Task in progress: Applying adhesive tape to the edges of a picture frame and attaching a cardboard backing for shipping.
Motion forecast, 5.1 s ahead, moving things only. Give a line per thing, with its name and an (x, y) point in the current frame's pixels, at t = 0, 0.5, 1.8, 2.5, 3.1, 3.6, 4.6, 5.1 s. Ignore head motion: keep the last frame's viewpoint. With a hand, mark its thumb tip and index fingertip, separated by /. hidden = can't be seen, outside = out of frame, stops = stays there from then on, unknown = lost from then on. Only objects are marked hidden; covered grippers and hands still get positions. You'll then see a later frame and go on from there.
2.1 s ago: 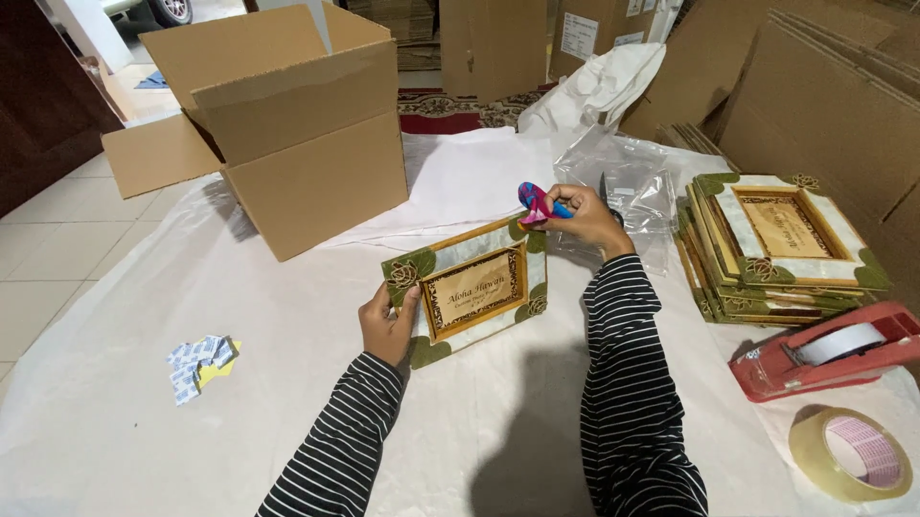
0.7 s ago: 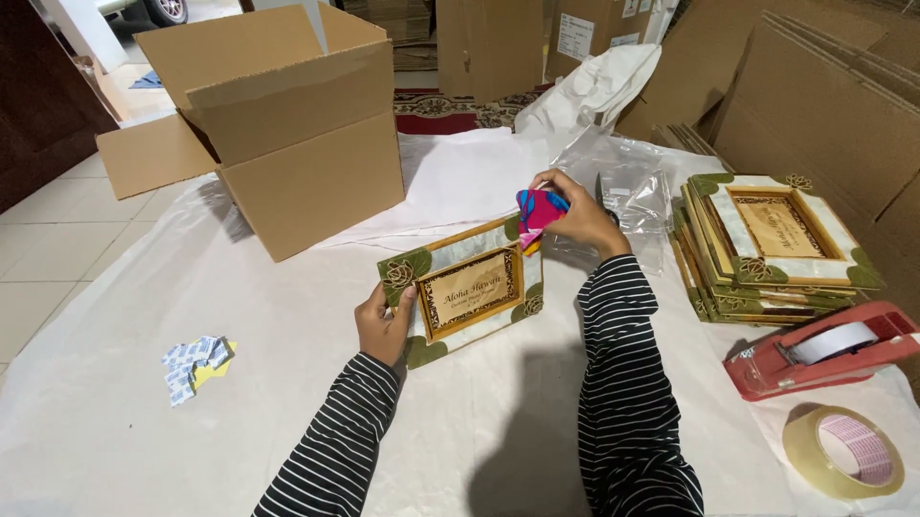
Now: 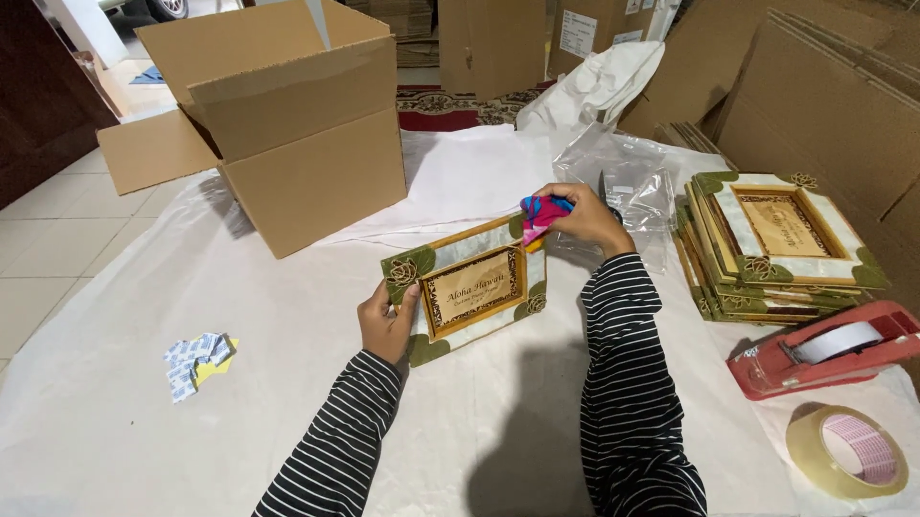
right hand: (536, 225)/(531, 202) (541, 212)/(535, 200) (540, 235)/(533, 212) (541, 244)/(538, 217) (529, 252)/(535, 232) (544, 243)/(543, 229) (534, 232)/(544, 229) (526, 230)/(541, 228)

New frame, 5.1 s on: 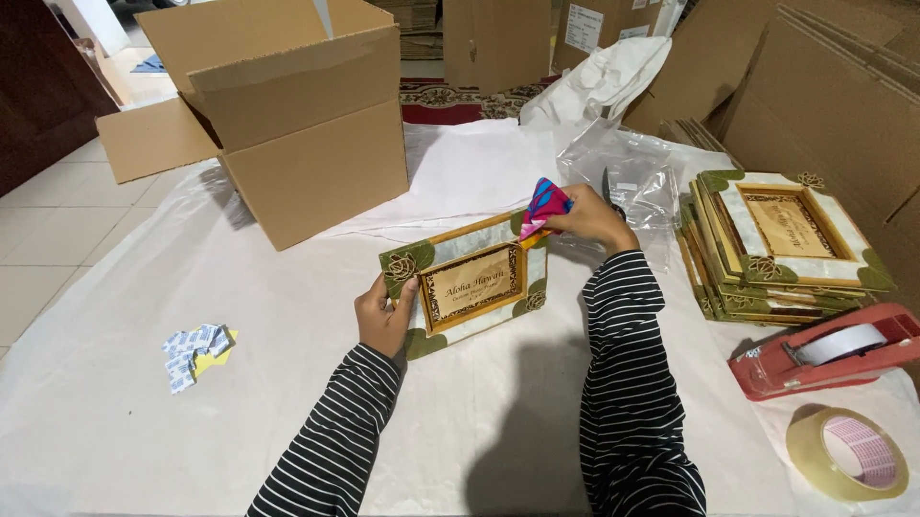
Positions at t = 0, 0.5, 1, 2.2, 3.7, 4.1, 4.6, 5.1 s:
pink and blue cloth: (543, 207) (542, 206) (536, 206) (538, 199) (536, 200) (571, 208) (555, 197) (552, 198)
right hand: (532, 225)/(547, 223) (528, 225)/(547, 224) (522, 227)/(548, 222) (525, 213)/(548, 233) (524, 215)/(543, 233) (563, 209)/(561, 216) (553, 211)/(547, 216) (554, 210)/(546, 216)

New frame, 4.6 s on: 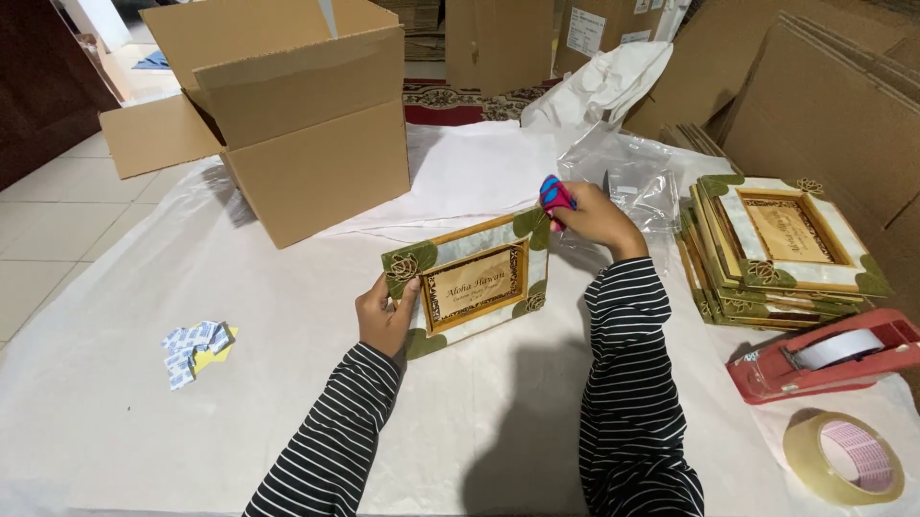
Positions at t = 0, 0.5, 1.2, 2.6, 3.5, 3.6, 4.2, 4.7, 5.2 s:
green and white picture frame: (469, 281) (470, 281) (472, 282) (482, 291) (473, 290) (473, 291) (476, 285) (491, 295) (488, 288)
pink and blue cloth: (555, 198) (552, 200) (540, 187) (462, 273) (464, 277) (467, 262) (393, 302) (417, 323) (434, 338)
left hand: (409, 282)/(400, 257) (411, 283)/(404, 260) (413, 283)/(408, 262) (427, 301)/(422, 285) (442, 307)/(423, 277) (442, 304)/(422, 279) (409, 319)/(414, 288) (449, 299)/(432, 284) (451, 297)/(428, 279)
right hand: (553, 213)/(547, 218) (554, 211)/(546, 217) (539, 205)/(528, 180) (458, 285)/(449, 280) (451, 285)/(439, 276) (454, 268)/(441, 251) (411, 323)/(395, 316) (426, 355)/(432, 355) (444, 347)/(442, 345)

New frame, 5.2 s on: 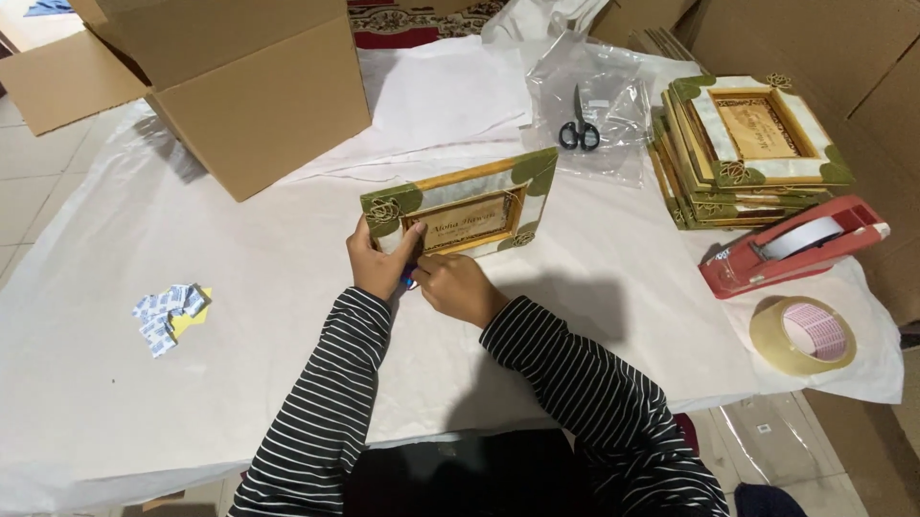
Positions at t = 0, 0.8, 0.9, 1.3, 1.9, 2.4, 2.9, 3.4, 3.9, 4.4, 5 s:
green and white picture frame: (460, 215) (455, 212) (456, 212) (447, 212) (453, 215) (453, 216) (462, 221) (460, 218) (451, 211) (457, 215) (478, 230)
pink and blue cloth: (411, 273) (448, 244) (469, 236) (505, 175) (465, 194) (420, 246) (431, 222) (417, 256) (440, 240) (484, 202) (485, 214)
left hand: (423, 229)/(397, 214) (415, 238)/(398, 218) (414, 236)/(397, 216) (414, 237)/(396, 217) (419, 237)/(402, 216) (430, 247)/(389, 210) (412, 232)/(394, 209) (426, 237)/(409, 224) (421, 226)/(410, 225) (431, 233)/(412, 229) (444, 253)/(422, 251)
right hand: (423, 280)/(420, 279) (454, 246)/(449, 241) (475, 236)/(473, 234) (514, 194)/(509, 185) (460, 222)/(455, 206) (418, 264)/(421, 262) (442, 222)/(433, 219) (428, 262)/(421, 264) (447, 242)/(446, 244) (495, 206)/(491, 212) (488, 228)/(479, 233)

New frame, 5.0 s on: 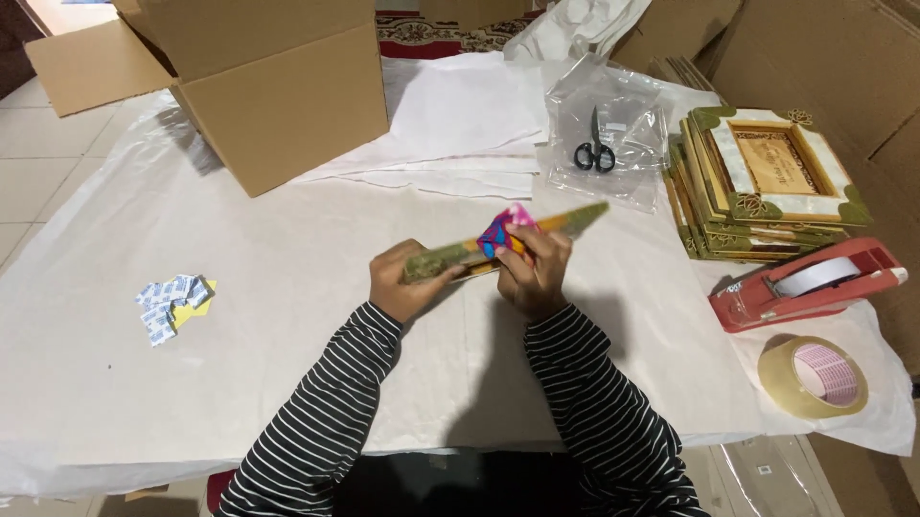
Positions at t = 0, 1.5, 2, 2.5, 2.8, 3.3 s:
green and white picture frame: (496, 247) (453, 228) (464, 235) (462, 236) (464, 236) (486, 237)
pink and blue cloth: (505, 231) (443, 272) (414, 257) (409, 258) (436, 256) (482, 221)
left hand: (459, 267)/(437, 263) (396, 246)/(384, 193) (394, 219)/(405, 205) (380, 224)/(401, 220) (384, 216)/(403, 222) (428, 241)/(427, 236)
right hand: (506, 245)/(497, 251) (431, 298)/(438, 268) (400, 333)/(395, 270) (392, 341)/(387, 268) (417, 315)/(416, 239) (437, 265)/(466, 203)

